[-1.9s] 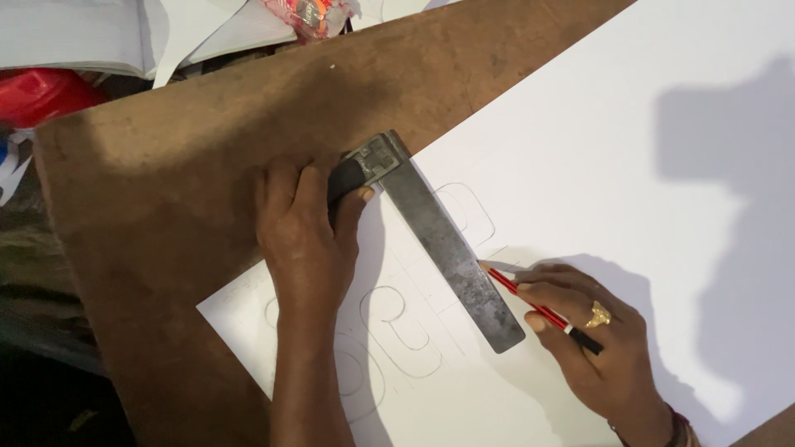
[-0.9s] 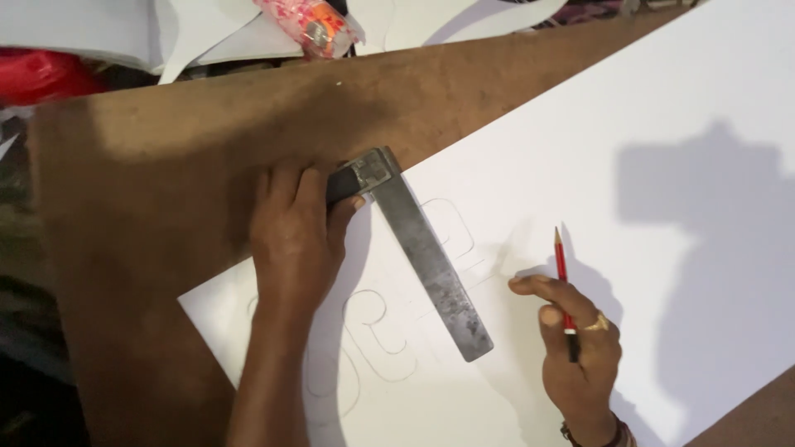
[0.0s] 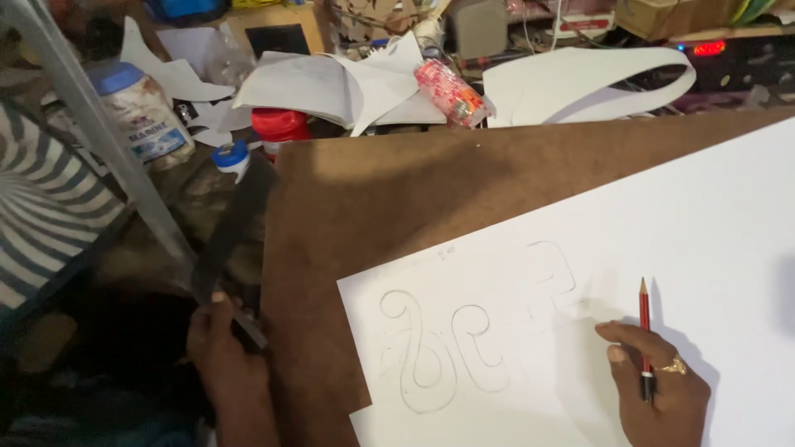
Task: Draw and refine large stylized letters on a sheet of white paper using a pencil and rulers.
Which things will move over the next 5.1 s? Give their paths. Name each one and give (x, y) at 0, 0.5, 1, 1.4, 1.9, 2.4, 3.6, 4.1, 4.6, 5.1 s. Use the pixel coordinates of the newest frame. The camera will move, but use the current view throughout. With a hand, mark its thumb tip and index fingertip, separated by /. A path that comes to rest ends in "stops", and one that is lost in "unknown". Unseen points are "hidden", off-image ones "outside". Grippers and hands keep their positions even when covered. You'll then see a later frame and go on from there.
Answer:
metal try square: (226, 248) (220, 238) (352, 30) (377, 62) (393, 110) hidden (377, 144) stops
red and black pencil: (646, 339) (646, 342) (650, 339) (660, 339) (651, 351) (648, 370) (645, 353) (645, 347) (638, 344) (627, 347)
curved white paper template: hidden hidden hidden hidden hidden hidden hidden hidden outside (465, 341)
left hand: (219, 292)/(226, 296) (213, 302)/(214, 294) (382, 100)/(337, 72) (383, 116)/(367, 99) (376, 101)/(366, 94) outside unknown
right hand: (614, 348)/(616, 333) (612, 349)/(615, 334) (617, 346)/(617, 328) (626, 348)/(627, 328) (618, 357)/(618, 339) (617, 375)/(618, 359) (614, 367)/(613, 348) (613, 362)/(612, 342) (606, 360)/(605, 340) (598, 362)/(596, 345)

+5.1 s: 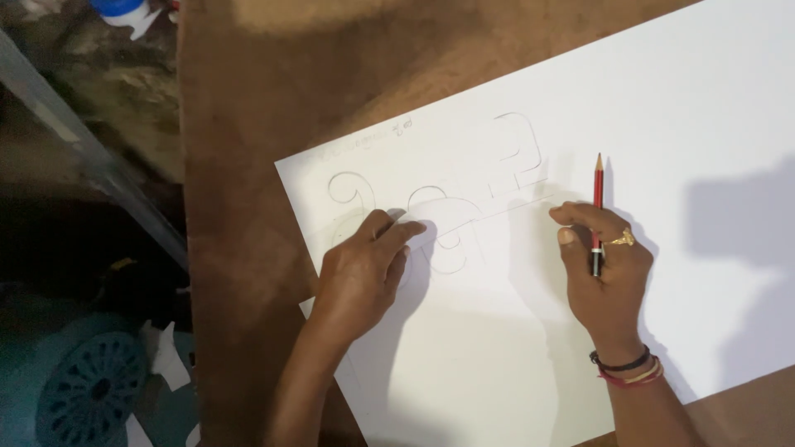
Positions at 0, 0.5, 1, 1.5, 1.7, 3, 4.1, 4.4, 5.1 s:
red and black pencil: (598, 214) (562, 246) (542, 256) (540, 257) (552, 257) (592, 252) (586, 252) (594, 252) (589, 317)
curved white paper template: (437, 216) (440, 220) (448, 219) (447, 221) (451, 220) (501, 203) (503, 204) (503, 203) (453, 234)
left hand: (400, 250)/(418, 226) (411, 252)/(420, 230) (412, 252)/(422, 229) (410, 255)/(421, 232) (410, 256)/(423, 230) (464, 234)/(480, 214) (468, 235)/(483, 213) (464, 234)/(480, 212) (421, 268)/(433, 243)
right hand: (567, 229)/(568, 213) (557, 251)/(545, 230) (534, 257)/(533, 242) (530, 258)/(531, 244) (543, 256)/(541, 243) (583, 253)/(582, 239) (577, 253)/(577, 238) (585, 254)/(583, 238) (553, 328)/(563, 305)

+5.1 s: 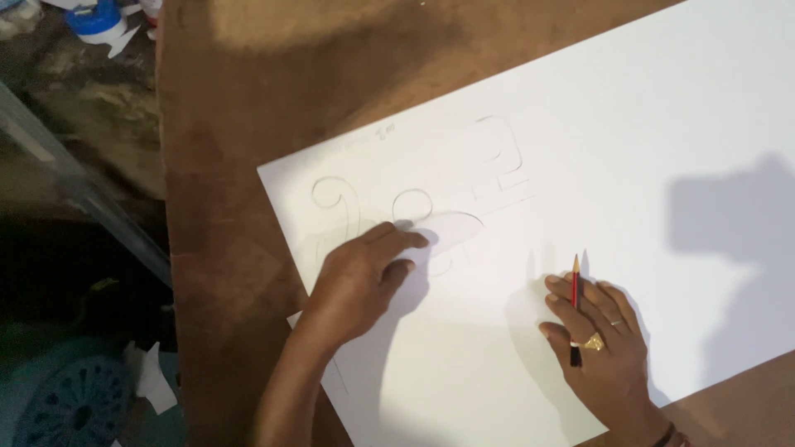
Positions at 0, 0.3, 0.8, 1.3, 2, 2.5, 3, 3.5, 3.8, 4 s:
red and black pencil: (576, 309) (569, 288) (566, 266) (551, 272) (545, 272) stops
right hand: (542, 321)/(550, 298) (531, 307)/(543, 277) (546, 277)/(540, 251) (543, 273)/(535, 256) (536, 274)/(532, 256) (538, 274)/(532, 255) (539, 275)/(533, 257) (540, 278)/(537, 262) stops

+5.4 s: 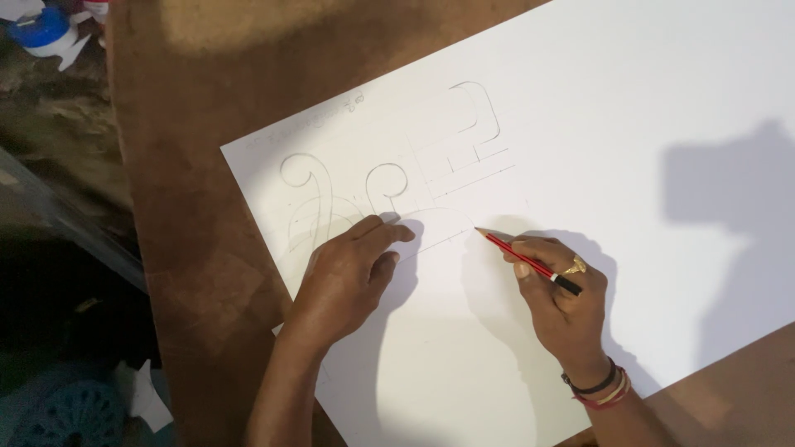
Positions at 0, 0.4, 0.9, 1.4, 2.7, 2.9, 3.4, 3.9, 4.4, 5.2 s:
red and black pencil: (528, 260) (544, 276) (547, 275) (555, 256) (561, 261) (566, 260) (555, 250) (538, 266) (514, 205) (515, 224)
curved white paper template: (424, 227) (448, 224) (477, 209) (475, 208) (470, 211) (400, 200) (392, 281) (368, 272) (352, 260) (365, 269)
left hand: (392, 258)/(406, 238) (411, 253)/(428, 233) (442, 237)/(459, 217) (436, 237)/(453, 216) (433, 240)/(450, 217) (381, 257)/(394, 230) (428, 374)/(392, 309) (387, 349)/(364, 305) (399, 338)/(359, 297) (404, 341)/(367, 305)
right hand: (521, 263)/(518, 246) (538, 279)/(532, 262) (541, 278)/(537, 262) (547, 260)/(544, 243) (549, 262)/(544, 246) (553, 262)/(542, 247) (532, 258)/(528, 245) (518, 277)/(512, 258) (508, 207)/(499, 198) (514, 233)/(512, 220)

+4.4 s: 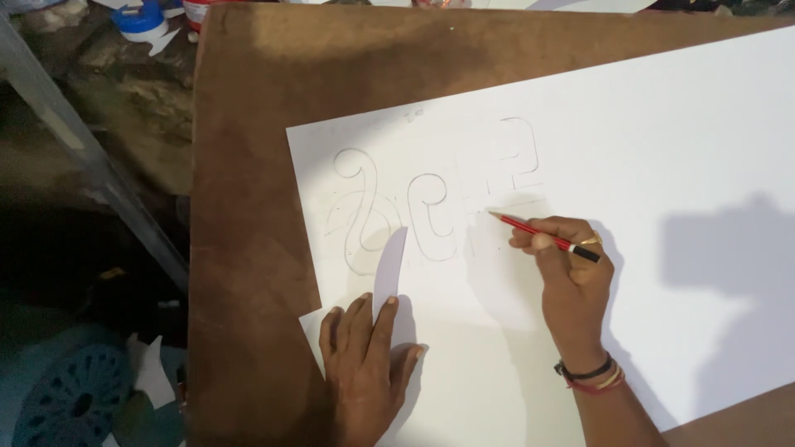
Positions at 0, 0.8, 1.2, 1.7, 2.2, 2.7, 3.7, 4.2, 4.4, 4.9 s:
red and black pencil: (544, 236) (541, 255) (548, 266) (551, 273) (548, 279) (531, 239) (527, 241) (525, 245) (523, 248) (523, 256)
right hand: (540, 237)/(531, 229) (540, 263)/(539, 251) (551, 270)/(549, 258) (552, 279)/(551, 268) (553, 285)/(548, 271) (535, 245)/(531, 234) (530, 247)/(525, 238) (529, 249)/(525, 239) (526, 252)/(522, 242) (525, 260)/(522, 249)

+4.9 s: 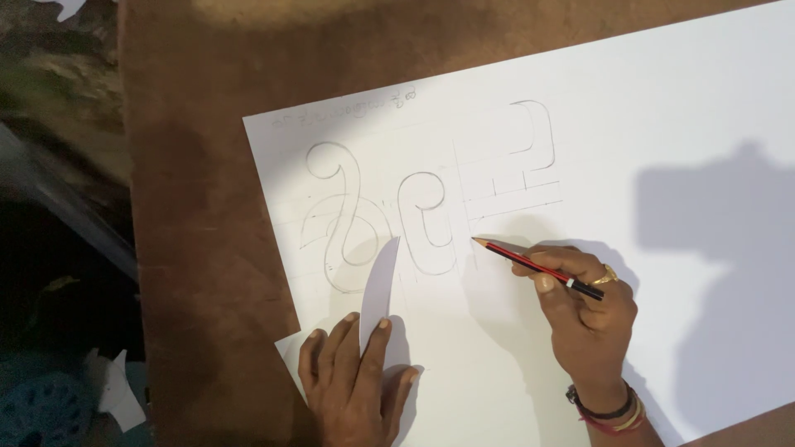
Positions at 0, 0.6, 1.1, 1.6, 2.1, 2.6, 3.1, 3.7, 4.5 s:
red and black pencil: (537, 267) (543, 279) (551, 288) (560, 292) (586, 291) (587, 282) (557, 276) (610, 267) (557, 292)
curved white paper template: (378, 286) (379, 285) (379, 285) (378, 284) (378, 284) (386, 292) (322, 112) (313, 78) (305, 115)
left hand: (416, 369)/(382, 326) (417, 370)/(383, 325) (418, 370)/(383, 326) (419, 367)/(383, 324) (419, 369)/(383, 326) (425, 373)/(389, 332) (360, 224)/(325, 160) (389, 203)/(320, 128) (388, 214)/(319, 162)
right hand: (539, 272)/(536, 259) (548, 285)/(543, 272) (554, 293)/(549, 279) (562, 297)/(558, 282) (588, 297)/(586, 283) (585, 283)/(580, 270) (559, 281)/(552, 263) (601, 272)/(597, 258) (555, 297)/(551, 281)

